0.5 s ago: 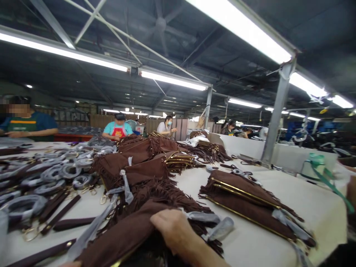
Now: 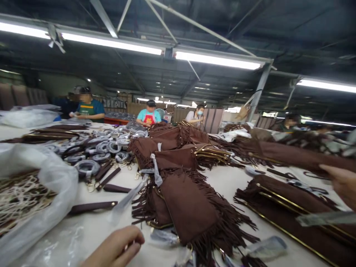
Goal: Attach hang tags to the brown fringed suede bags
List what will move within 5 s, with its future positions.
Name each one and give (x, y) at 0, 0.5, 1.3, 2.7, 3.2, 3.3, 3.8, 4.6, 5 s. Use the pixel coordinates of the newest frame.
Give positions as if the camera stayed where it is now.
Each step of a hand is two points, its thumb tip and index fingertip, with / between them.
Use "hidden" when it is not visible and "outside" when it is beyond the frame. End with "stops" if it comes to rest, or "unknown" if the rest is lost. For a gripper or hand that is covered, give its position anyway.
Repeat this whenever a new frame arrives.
brown fringed suede bag: (234, 206) (319, 198) stops
brown fringed suede bag: (192, 206) (187, 204) (191, 217) hidden hidden hidden hidden hidden hidden
kraft hang tag with white string: hidden hidden hidden hidden hidden hidden outside (22, 235) (21, 236)
left hand: (141, 239)/(144, 244) (176, 241)/(174, 238) (186, 244)/(185, 243) (3, 235)/(23, 205) (2, 233)/(18, 205) (1, 233)/(16, 205) outside/(20, 208) (22, 245)/(35, 222) (24, 244)/(36, 227)

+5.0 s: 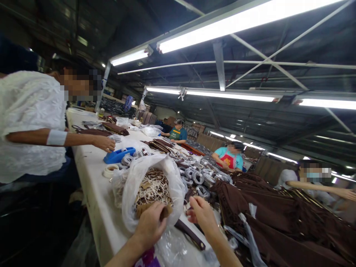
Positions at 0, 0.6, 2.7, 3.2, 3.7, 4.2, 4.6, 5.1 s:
kraft hang tag with white string: (166, 212) (212, 240) hidden hidden hidden hidden hidden hidden
left hand: (164, 219)/(168, 211) (164, 216)/(173, 212) outside outside unknown
right hand: (185, 196)/(188, 204) (208, 223)/(211, 227) unknown

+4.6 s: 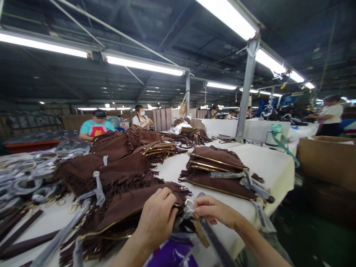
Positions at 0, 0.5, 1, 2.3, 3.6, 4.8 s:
brown fringed suede bag: (131, 210) (139, 213) (138, 217) (138, 216) (136, 214) (137, 217)
kraft hang tag with white string: (201, 234) (202, 208) hidden hidden (194, 214) (192, 210)
left hand: (172, 208)/(177, 206) (188, 201)/(186, 207) (184, 197)/(181, 201) (185, 201)/(183, 198) (179, 191)/(176, 184) (178, 195)/(179, 198)
right hand: (196, 214)/(199, 219) (198, 196)/(199, 202) (229, 174)/(228, 175) (189, 202)/(192, 211) (183, 199)/(186, 207) (188, 208)/(187, 205)

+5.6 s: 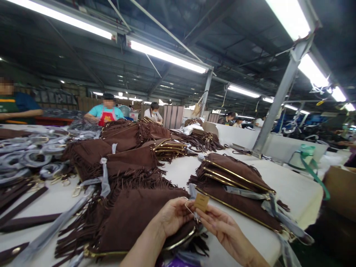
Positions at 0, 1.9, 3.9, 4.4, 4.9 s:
brown fringed suede bag: (139, 220) hidden (149, 227) stops
coiled plastic-wrapped shoulder strap: hidden hidden outside outside (100, 257)
left hand: (188, 202)/(188, 202) outside/(2, 248) (68, 232)/(72, 222) (16, 174)/(16, 171) (123, 233)/(125, 222)

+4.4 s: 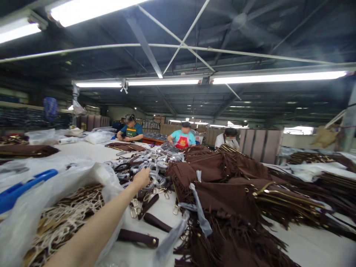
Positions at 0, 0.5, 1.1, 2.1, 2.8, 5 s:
brown fringed suede bag: (236, 251) (236, 251) (236, 251) (236, 251) outside outside
coiled plastic-wrapped shoulder strap: (150, 177) outside hidden hidden hidden hidden
left hand: (154, 177)/(153, 175) outside unknown

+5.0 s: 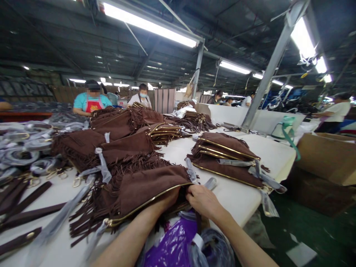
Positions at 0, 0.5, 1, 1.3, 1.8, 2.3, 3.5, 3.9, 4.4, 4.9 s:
brown fringed suede bag: (150, 191) (149, 190) (145, 184) (152, 174) (142, 189) stops
left hand: (178, 189)/(185, 186) (176, 189)/(183, 184) (181, 189)/(185, 186) (184, 185)/(179, 190) (182, 178)/(179, 184) (190, 188)/(186, 195) (186, 186)/(186, 188) (189, 191)/(187, 193) stops
right hand: (190, 194)/(187, 200) (187, 191)/(184, 192) (186, 197)/(181, 194) (187, 193)/(181, 189) (188, 187)/(180, 183) (178, 161)/(176, 160) (192, 184)/(193, 183) (191, 188)/(193, 190) (190, 188)/(193, 191) (188, 189)/(192, 193)

